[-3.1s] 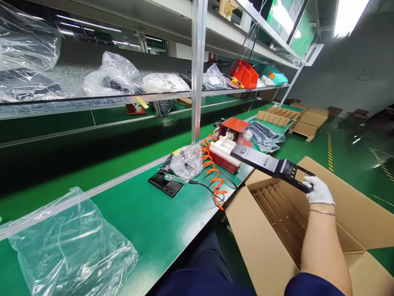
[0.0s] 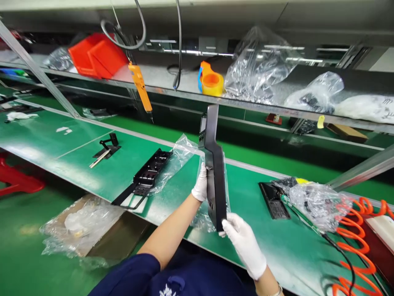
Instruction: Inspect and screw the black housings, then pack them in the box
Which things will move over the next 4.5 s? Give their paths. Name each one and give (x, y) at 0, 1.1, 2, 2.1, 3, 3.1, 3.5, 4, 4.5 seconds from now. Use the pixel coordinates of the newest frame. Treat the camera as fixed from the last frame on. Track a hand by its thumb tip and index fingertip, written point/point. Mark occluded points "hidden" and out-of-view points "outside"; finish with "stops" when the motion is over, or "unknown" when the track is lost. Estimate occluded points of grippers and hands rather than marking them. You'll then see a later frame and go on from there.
black plastic housing: (214, 169) (225, 198) (224, 205) (220, 203) (215, 221) (222, 215) (217, 212) (226, 211) (225, 209)
left hand: (206, 158)/(219, 167) (213, 186)/(229, 189) (211, 193)/(226, 197) (209, 190)/(223, 196) (209, 196)/(211, 194) (210, 195)/(211, 196) (210, 192)/(213, 190) (215, 192)/(219, 191) (215, 186)/(218, 189)
right hand: (222, 220)/(217, 221) (228, 194)/(223, 194) (233, 187)/(228, 200) (229, 194)/(227, 204) (226, 180)/(228, 159) (230, 178)/(236, 155) (229, 181)/(231, 157) (234, 176)/(239, 154) (230, 167)/(236, 148)

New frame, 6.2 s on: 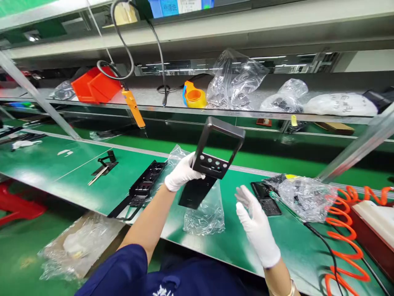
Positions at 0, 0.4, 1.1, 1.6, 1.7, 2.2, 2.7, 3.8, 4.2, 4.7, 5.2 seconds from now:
black plastic housing: (206, 171) (217, 193) (199, 191) (189, 203) (187, 202) (194, 205) (188, 207) (187, 207) (186, 203) stops
left hand: (209, 177)/(206, 160) (217, 197)/(221, 185) (159, 196)/(156, 186) (158, 222)/(160, 211) (157, 224)/(157, 211) (167, 234)/(168, 229) (169, 241)/(170, 231) (169, 241)/(173, 232) (169, 240)/(173, 229) stops
right hand: (237, 204)/(239, 187) (255, 183)/(256, 179) (245, 185)/(251, 184) (226, 184)/(228, 171) (225, 186)/(227, 168) (196, 179)/(198, 176) (184, 184)/(185, 184) (168, 186)/(173, 177) (168, 184)/(175, 178) (170, 180)/(181, 177) (158, 196)/(165, 190)

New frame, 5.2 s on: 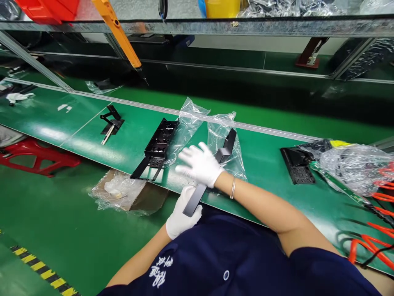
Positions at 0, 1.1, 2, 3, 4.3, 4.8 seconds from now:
black plastic housing: (212, 170) (229, 175) (229, 180) (243, 179) hidden hidden
clear plastic bag: (224, 144) (224, 144) (224, 144) (224, 144) (226, 157) (227, 147)
left hand: (197, 204)/(200, 194) (181, 205)/(193, 199) (173, 161)/(177, 157) (190, 149)/(190, 148) (234, 192)/(239, 168) (226, 174)/(223, 175)
right hand: (179, 163)/(184, 154) (307, 133)/(279, 139) (303, 182)/(286, 172) (331, 198)/(309, 203) unknown

